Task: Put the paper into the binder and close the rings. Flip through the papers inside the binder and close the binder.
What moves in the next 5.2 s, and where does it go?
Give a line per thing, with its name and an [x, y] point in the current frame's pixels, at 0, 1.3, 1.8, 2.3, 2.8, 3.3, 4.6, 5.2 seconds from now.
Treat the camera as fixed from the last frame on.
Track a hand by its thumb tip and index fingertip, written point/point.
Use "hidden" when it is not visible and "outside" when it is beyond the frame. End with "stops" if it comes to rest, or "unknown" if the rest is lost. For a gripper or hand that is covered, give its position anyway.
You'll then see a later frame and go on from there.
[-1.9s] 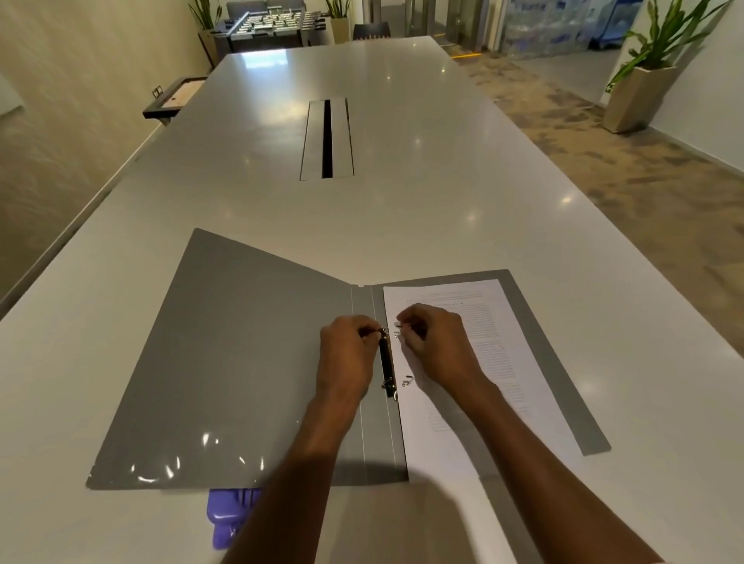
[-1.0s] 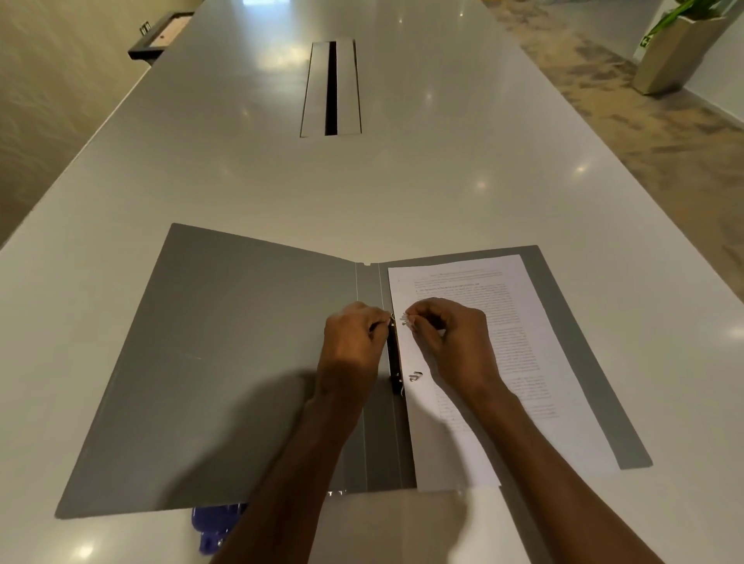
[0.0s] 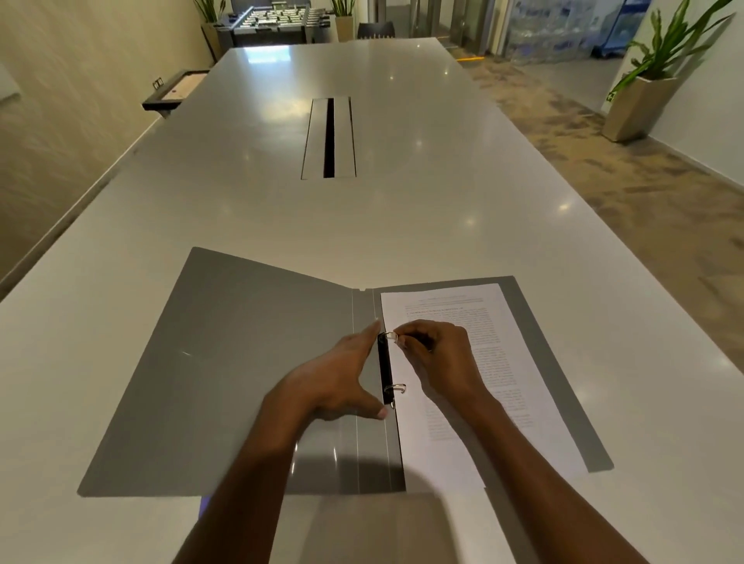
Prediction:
stack of printed papers: [468, 378] [461, 380] [462, 379] [460, 372] [424, 377] [468, 386] [400, 383] [411, 377]
left hand: [386, 411]/[387, 316] [385, 335]/[391, 325] [373, 333]/[393, 335] [338, 305]/[357, 320] [317, 351]/[328, 344] [355, 313]/[372, 329] [316, 335]/[319, 328] [303, 328]/[312, 315]
right hand: [403, 336]/[397, 333] [471, 456]/[530, 445] [458, 458]/[540, 424] [399, 466]/[445, 434] [409, 475]/[451, 410] [405, 468]/[466, 410] [472, 468]/[546, 448] [412, 472]/[414, 404]

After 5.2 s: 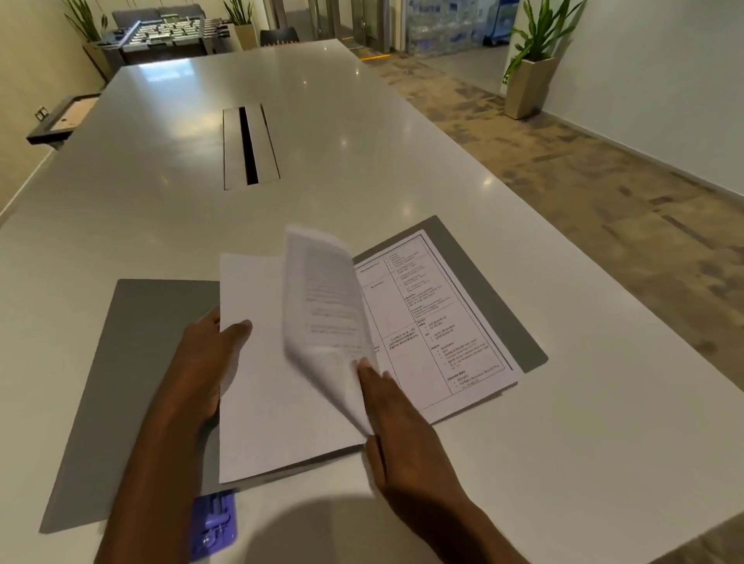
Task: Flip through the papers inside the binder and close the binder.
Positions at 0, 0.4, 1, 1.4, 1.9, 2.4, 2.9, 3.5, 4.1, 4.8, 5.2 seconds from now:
right hand: [371, 425]/[359, 362] [316, 463]/[310, 394] [428, 407]/[483, 374] [429, 401]/[488, 364] [449, 403]/[511, 381] [436, 398]/[484, 347] [497, 359]/[528, 331] [508, 352]/[507, 349] [357, 366]/[363, 343] [212, 438]/[231, 398] [451, 378]/[485, 347]

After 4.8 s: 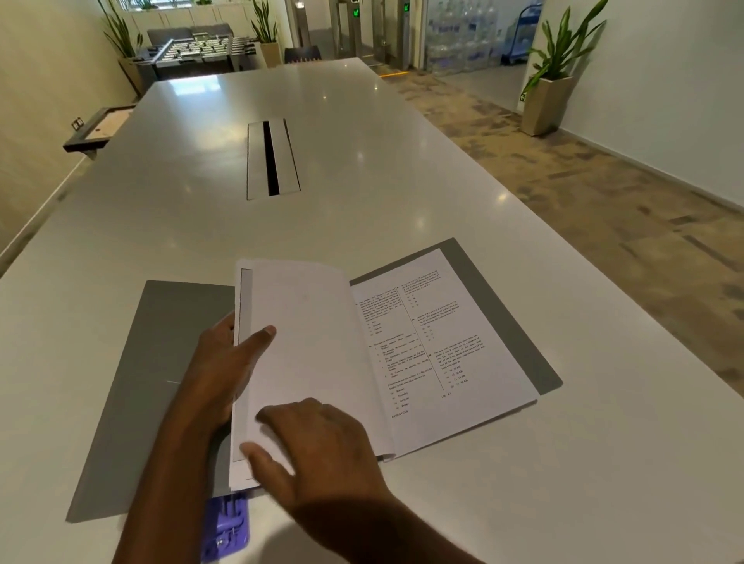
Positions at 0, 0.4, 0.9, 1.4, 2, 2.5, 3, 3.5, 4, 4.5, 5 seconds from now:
stack of printed papers: [370, 366] [369, 367] [371, 369] [370, 369] [369, 369] [347, 369] [302, 365] [298, 367] [347, 341] [434, 346] [424, 353]
left hand: [274, 326]/[266, 311] [272, 330]/[264, 314] [275, 332]/[269, 315] [272, 334]/[266, 317] [269, 333]/[262, 316] [264, 327]/[265, 317] [247, 309]/[260, 311] [261, 322]/[266, 314] [297, 283]/[337, 296] [411, 339]/[391, 306] [332, 347]/[325, 321]
right hand: [233, 440]/[251, 402] [465, 393]/[500, 363] [494, 413]/[522, 395] [465, 419]/[518, 391] [505, 376]/[514, 372] [415, 358]/[420, 363] [248, 417]/[257, 386] [345, 326]/[337, 345] [407, 295]/[387, 302] [464, 273]/[442, 297] [475, 333]/[466, 308]

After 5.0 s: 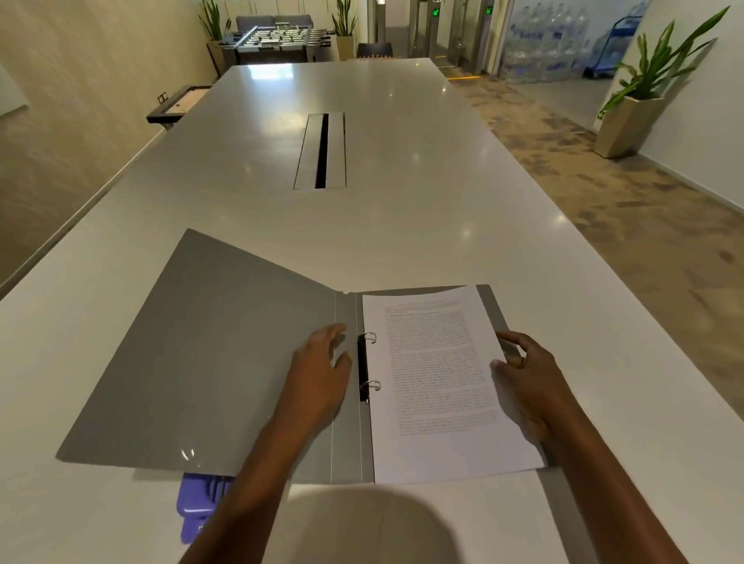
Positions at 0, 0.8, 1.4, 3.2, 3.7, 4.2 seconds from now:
grey ring binder: [335, 378] [335, 378] [335, 378] [335, 376] [357, 363] [415, 374]
black binder clamp bar: [363, 367] [360, 362] [363, 359] [381, 365] stops
left hand: [344, 354]/[342, 325] [362, 407]/[364, 311] [375, 399]/[376, 305] [143, 301]/[162, 283] [198, 248]/[223, 236] [341, 296]/[342, 264]
right hand: [498, 368]/[494, 338] [396, 377]/[393, 354] [393, 373]/[394, 354] [365, 474]/[350, 435] [363, 470]/[351, 429] [409, 416]/[404, 370]

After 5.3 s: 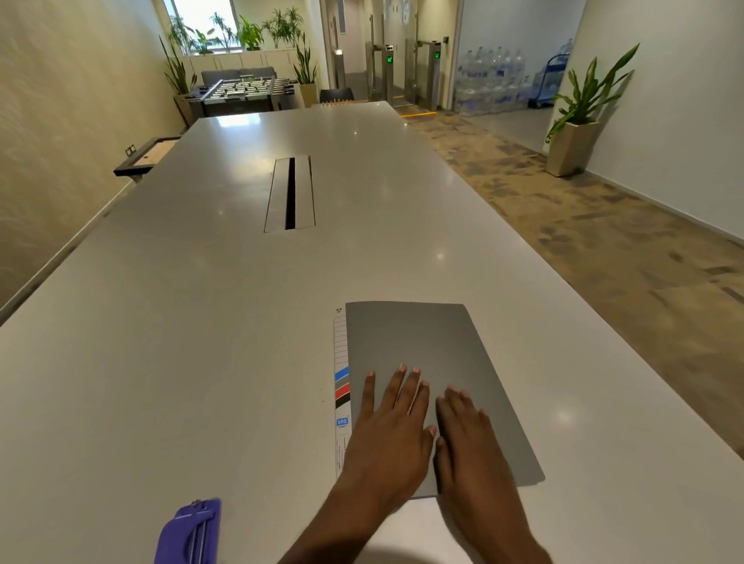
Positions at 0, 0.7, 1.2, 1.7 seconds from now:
grey ring binder: [428, 393] [383, 389] [338, 335] [334, 328]
left hand: [437, 426]/[418, 399] [392, 433]/[374, 406] [337, 369]/[332, 330] [334, 356]/[328, 319]
right hand: [438, 424]/[437, 404] [384, 420]/[407, 376] [343, 386]/[352, 340] [337, 370]/[347, 328]

